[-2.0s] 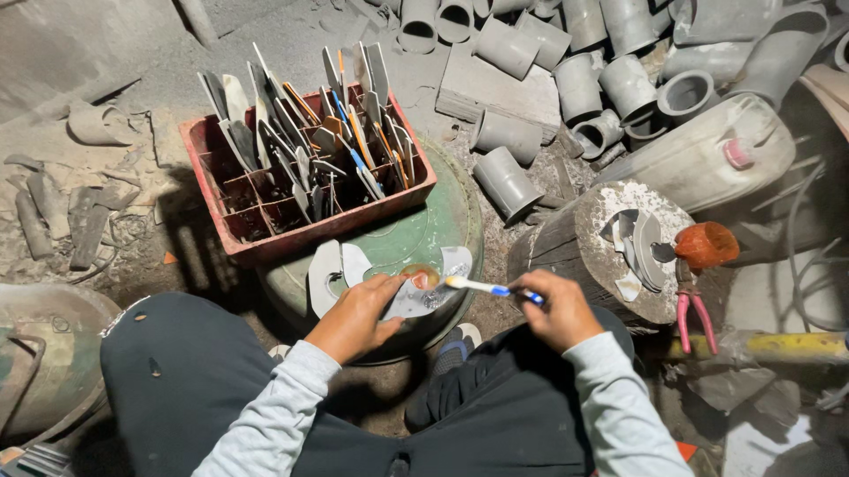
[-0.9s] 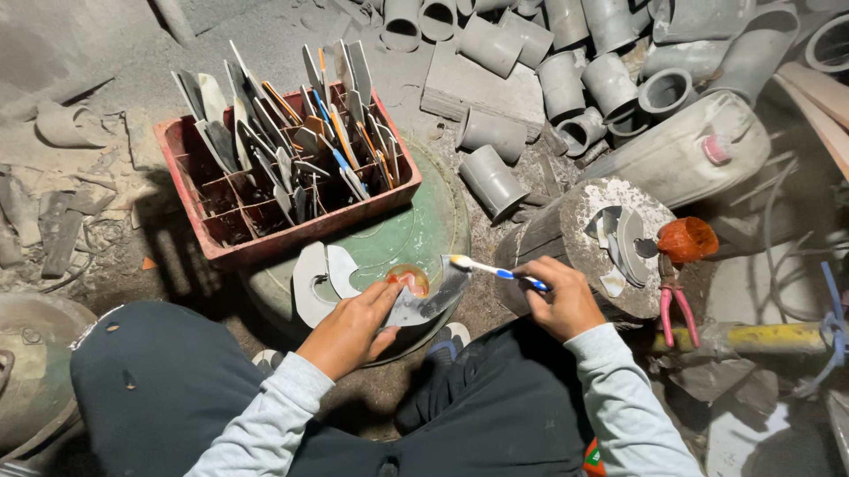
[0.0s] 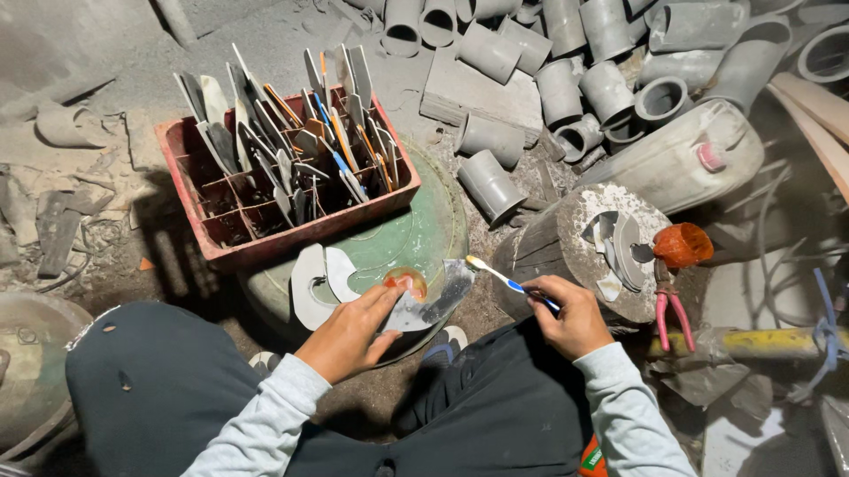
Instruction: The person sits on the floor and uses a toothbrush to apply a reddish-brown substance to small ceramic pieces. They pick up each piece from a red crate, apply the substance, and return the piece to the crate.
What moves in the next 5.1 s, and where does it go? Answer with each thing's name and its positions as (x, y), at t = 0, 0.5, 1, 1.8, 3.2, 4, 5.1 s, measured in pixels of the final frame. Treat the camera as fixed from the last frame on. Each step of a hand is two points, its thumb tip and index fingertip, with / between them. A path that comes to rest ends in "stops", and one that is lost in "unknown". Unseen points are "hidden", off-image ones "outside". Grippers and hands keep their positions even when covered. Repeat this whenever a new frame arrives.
blue and white toothbrush: (511, 282) (444, 290) (453, 290) (483, 269) (477, 282) (457, 305) (491, 270)
curved gray flat piece: (435, 306) (394, 260) (392, 268) (416, 292) (420, 301) (409, 288) (433, 299)
left hand: (395, 336)/(403, 279) (361, 295)/(355, 251) (361, 298)/(356, 254) (371, 317)/(378, 268) (377, 327)/(385, 278) (379, 317)/(375, 271) (386, 324)/(399, 274)
right hand: (530, 303)/(522, 288) (474, 305)/(461, 287) (473, 296)/(472, 287) (518, 285)/(504, 265) (514, 300)/(502, 279) (487, 329)/(476, 310) (529, 290)/(520, 275)

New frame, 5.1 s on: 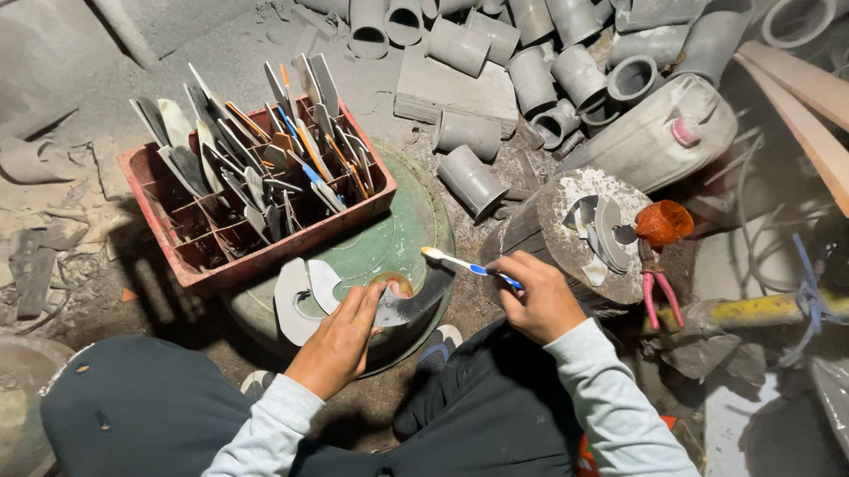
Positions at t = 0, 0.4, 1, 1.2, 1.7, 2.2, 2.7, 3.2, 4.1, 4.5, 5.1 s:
blue and white toothbrush: (472, 268) (469, 265) (402, 306) (468, 234) (478, 249) (450, 216) (405, 297) (430, 304) (437, 265) (410, 288) (437, 299)
curved gray flat piece: (417, 302) (375, 247) (351, 277) (391, 266) (398, 324) (364, 303) (345, 271) (342, 273) (369, 286) (371, 294) (363, 290)
left hand: (371, 332)/(379, 281) (384, 306)/(375, 270) (374, 300)/(391, 299) (373, 329)/(369, 349) (358, 332)/(401, 351) (337, 327)/(375, 329) (334, 312)/(351, 303) (333, 310)/(350, 301) (347, 305)/(377, 306) (351, 309)/(383, 307) (341, 307)/(374, 307)
right hand: (512, 284)/(502, 270) (440, 313)/(443, 287) (412, 310)/(416, 301) (457, 270)/(458, 273) (468, 291)/(481, 299) (449, 249)/(437, 254) (431, 307)/(416, 288) (447, 306)/(445, 291) (444, 288)/(443, 276) (434, 298)/(434, 284) (459, 302)/(456, 288)

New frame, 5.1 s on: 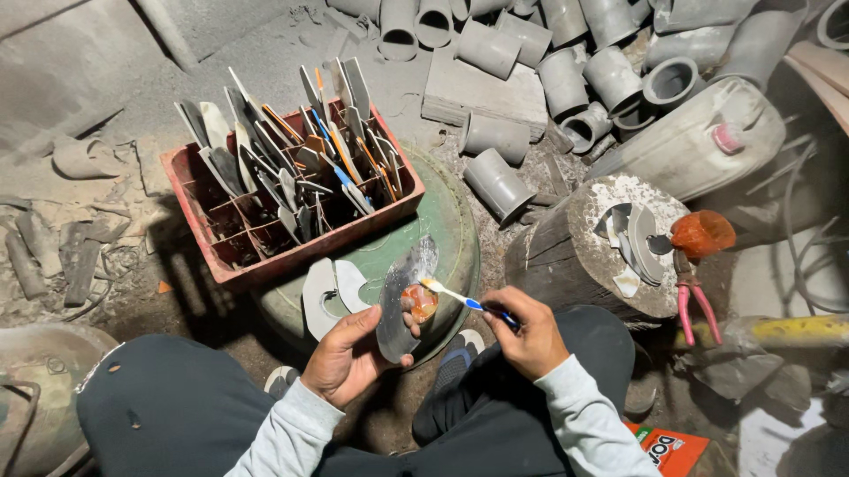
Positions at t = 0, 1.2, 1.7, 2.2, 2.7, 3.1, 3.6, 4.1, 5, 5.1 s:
blue and white toothbrush: (468, 302) (446, 303) (460, 297) (470, 302) (495, 278) (492, 281) (503, 265) (523, 253) (440, 293) (439, 296)
curved gray flat piece: (395, 291) (401, 286) (400, 281) (404, 292) (414, 306) (416, 305) (422, 302) (411, 296) (368, 279) (371, 285)
left hand: (374, 308)/(406, 308) (385, 309)/(417, 307) (381, 307)/(413, 304) (380, 309)/(413, 308) (387, 326)/(424, 326) (389, 331)/(427, 333) (391, 337)/(429, 337) (377, 334)/(414, 329) (349, 319)/(347, 288) (350, 322)/(349, 293)
right hand: (490, 306)/(487, 292) (464, 322)/(463, 310) (477, 315)/(479, 302) (487, 311)/(488, 298) (510, 287)/(508, 274) (506, 293)/(504, 279) (521, 275)/(520, 263) (536, 267)/(536, 255) (466, 306)/(455, 290) (461, 307)/(451, 291)

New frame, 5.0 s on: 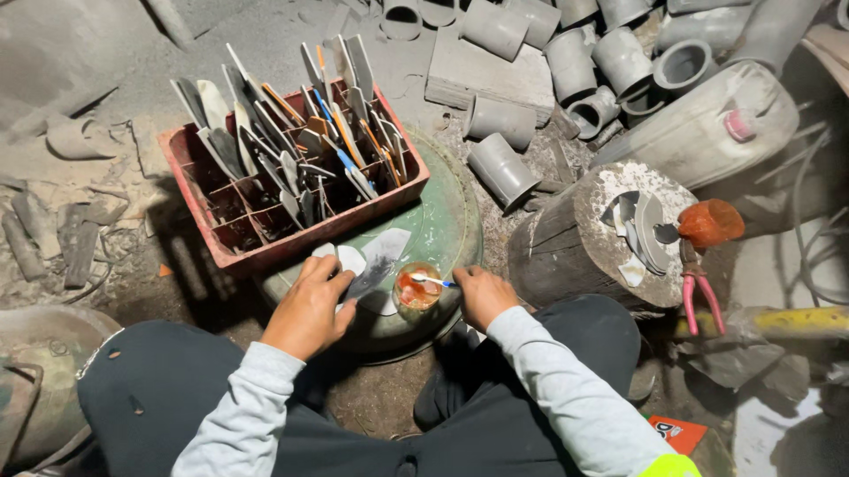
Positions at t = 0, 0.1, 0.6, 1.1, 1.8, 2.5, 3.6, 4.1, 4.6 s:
blue and white toothbrush: (444, 282) (443, 285) (469, 300) (476, 311) (469, 277) (455, 271) (437, 286) (470, 303) (462, 314)
curved gray flat piece: (374, 266) (378, 272) (399, 276) (404, 250) (414, 254) (421, 254) (399, 232) (401, 237) (400, 240)
left hand: (354, 306)/(353, 275) (355, 309)/(355, 280) (374, 315)/(374, 288) (374, 283)/(371, 270) (380, 294)/(382, 274) (387, 295)/(389, 272) (373, 279)/(368, 261) (371, 280)/(368, 264) (369, 279)/(364, 270)
right hand: (471, 295)/(459, 279) (465, 297)/(456, 281) (481, 313)/(486, 299) (491, 323)/(494, 309) (488, 292)/(485, 278) (483, 289)/(477, 272) (460, 294)/(451, 284) (487, 317)/(492, 306) (479, 318)/(476, 309)

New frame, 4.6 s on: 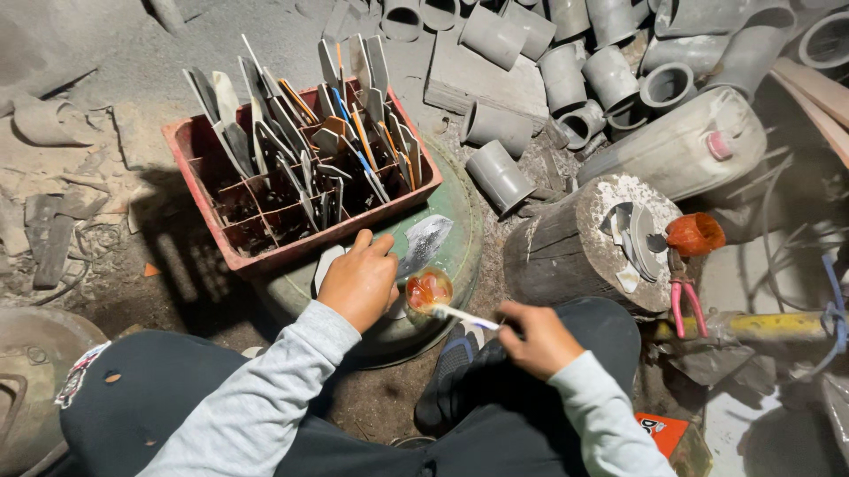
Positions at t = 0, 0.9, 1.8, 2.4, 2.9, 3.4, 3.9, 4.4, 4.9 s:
blue and white toothbrush: (480, 322) (463, 261) (484, 268) (524, 246) (464, 299) (481, 273) (522, 247) (471, 169) (407, 71)
curved gray flat piece: (421, 246) (423, 259) (429, 254) (438, 263) (433, 262) (437, 274) (435, 258) (439, 227) (388, 142)
left hand: (387, 286)/(382, 277) (391, 296)/(387, 288) (404, 301)/(399, 282) (403, 310)/(402, 288) (397, 306)/(397, 289) (399, 311)/(397, 304) (414, 305)/(414, 273) (420, 277)/(424, 244) (387, 210)/(352, 144)
right hand: (499, 327)/(493, 317) (483, 284)/(481, 270) (509, 292)/(502, 274) (541, 265)/(539, 252) (493, 317)/(489, 302) (506, 292)/(500, 276) (534, 268)/(534, 260) (448, 205)/(441, 187) (397, 118)/(389, 109)

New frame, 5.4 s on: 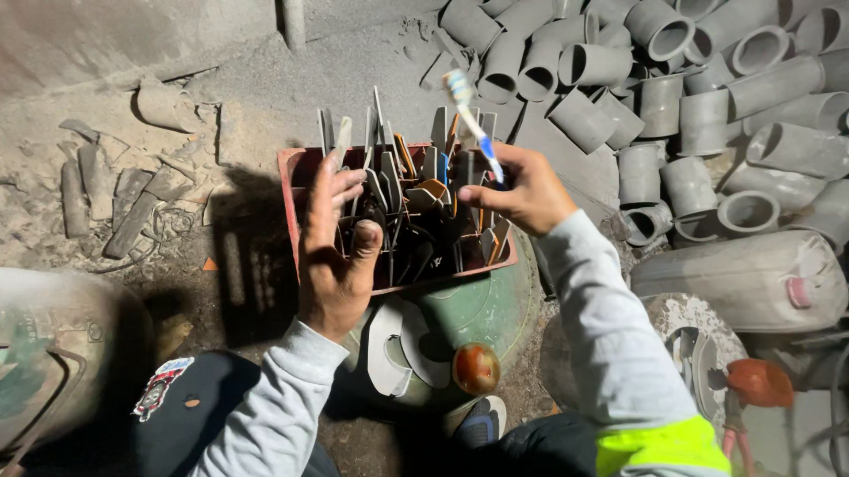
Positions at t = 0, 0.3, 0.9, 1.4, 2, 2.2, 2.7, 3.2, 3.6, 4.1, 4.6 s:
blue and white toothbrush: (482, 138) (417, 160) (414, 193) (512, 214) (508, 385) (503, 388) (507, 388) (525, 407) (530, 422) (522, 458) (577, 405)
curved gray flat piece: (467, 205) (417, 208) (420, 221) hidden hidden hidden hidden hidden hidden hidden hidden
curved white flat piece: (414, 347) (414, 347) (414, 347) (414, 347) (414, 347) (440, 390) (484, 400) (484, 408) (527, 436) (537, 436) (559, 465)
left hand: (379, 238)/(337, 152) (388, 231)/(344, 153) (387, 227)/(348, 154) (411, 283)/(417, 275) (415, 337)/(420, 331) (415, 332)/(415, 329) (429, 375)/(448, 342) (413, 355)/(414, 365) (440, 343)/(449, 362) (438, 340)/(451, 358) (462, 360)/(471, 375)
right hand: (461, 197)/(460, 162) (428, 212)/(415, 186) (434, 231)/(419, 193) (497, 249)/(498, 210) (522, 408)/(525, 393) (513, 412)/(520, 390) (516, 407)/(523, 389) (541, 426)/(545, 407) (543, 444)/(551, 430) (542, 462)/(538, 451) (589, 426)/(591, 410)

